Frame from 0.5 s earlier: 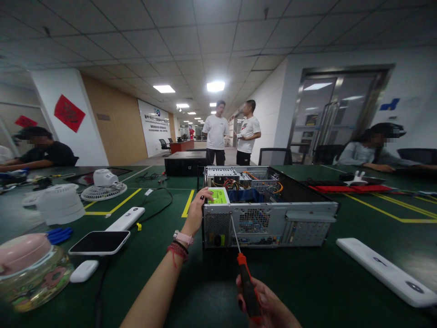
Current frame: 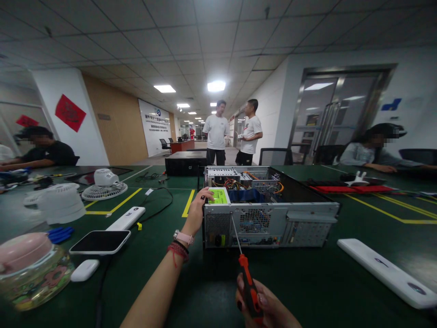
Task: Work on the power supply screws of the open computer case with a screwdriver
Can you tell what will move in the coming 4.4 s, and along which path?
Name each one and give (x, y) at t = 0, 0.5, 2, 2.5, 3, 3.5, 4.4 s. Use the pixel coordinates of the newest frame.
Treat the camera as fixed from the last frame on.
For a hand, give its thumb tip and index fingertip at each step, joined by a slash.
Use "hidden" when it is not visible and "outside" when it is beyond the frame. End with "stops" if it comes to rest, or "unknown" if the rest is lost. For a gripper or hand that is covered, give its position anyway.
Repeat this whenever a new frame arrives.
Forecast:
right hand: (258, 297)/(243, 288) (257, 297)/(239, 285) (261, 292)/(243, 286) (260, 291)/(243, 287) (263, 287)/(245, 286) (258, 289)/(238, 279) (262, 289)/(245, 285)

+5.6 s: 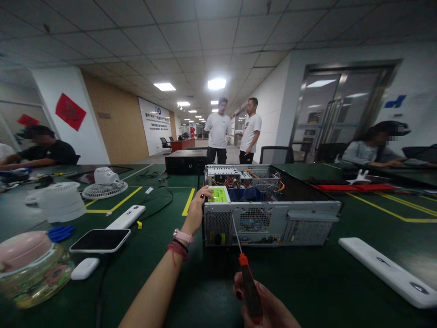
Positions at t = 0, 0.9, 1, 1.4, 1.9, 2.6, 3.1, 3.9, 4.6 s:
right hand: (256, 284)/(239, 279) (253, 288)/(237, 284) (253, 287)/(237, 281) (255, 295)/(240, 284) (250, 295)/(236, 284) (252, 298)/(239, 288) (245, 296)/(232, 280) (253, 296)/(238, 287) (251, 294)/(236, 282)

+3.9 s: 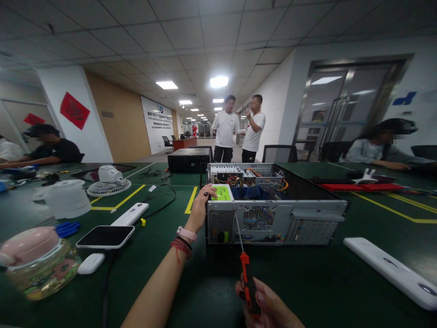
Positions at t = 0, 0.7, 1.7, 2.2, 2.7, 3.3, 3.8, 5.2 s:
right hand: (257, 294)/(241, 285) (255, 292)/(239, 280) (251, 287)/(238, 282) (248, 283)/(234, 276) (255, 288)/(241, 281) (254, 283)/(241, 283) (255, 283)/(239, 272) (258, 287)/(241, 275)

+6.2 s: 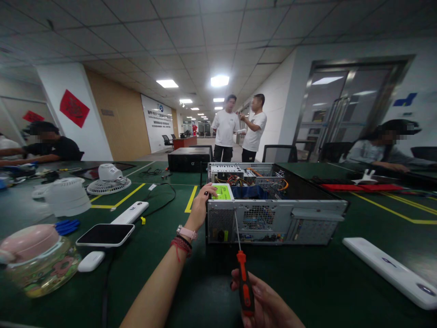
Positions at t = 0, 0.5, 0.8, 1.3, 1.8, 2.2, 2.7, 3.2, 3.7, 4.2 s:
orange and black screwdriver: (242, 265) (250, 265) (241, 277) (230, 283) (225, 284) (226, 284) (225, 284) (225, 283) (220, 283) (217, 284)
right hand: (252, 287)/(236, 275) (251, 272)/(238, 272) (241, 282)/(225, 301) (231, 290)/(219, 296) (225, 296)/(216, 302) (225, 297)/(216, 300) (224, 297)/(216, 300) (224, 295)/(216, 298) (224, 300)/(214, 299) (225, 314)/(213, 300)

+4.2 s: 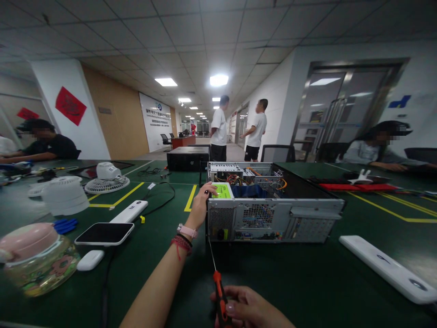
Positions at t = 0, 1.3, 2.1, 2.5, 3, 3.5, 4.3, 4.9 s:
right hand: (226, 311)/(214, 297) (221, 310)/(216, 299) (224, 311)/(213, 297) (223, 310)/(214, 300) (225, 312)/(212, 292) (224, 308)/(212, 292) (220, 309)/(210, 300) (213, 312)/(212, 301)

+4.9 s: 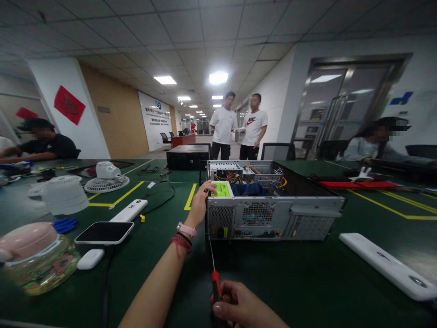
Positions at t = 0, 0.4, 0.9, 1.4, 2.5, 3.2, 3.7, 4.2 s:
right hand: (213, 310)/(212, 299) (213, 310)/(213, 295) (222, 302)/(212, 293) (217, 305)/(211, 303) (216, 304)/(209, 297) (217, 305)/(210, 299) (216, 304)/(214, 297) (221, 301)/(214, 289)

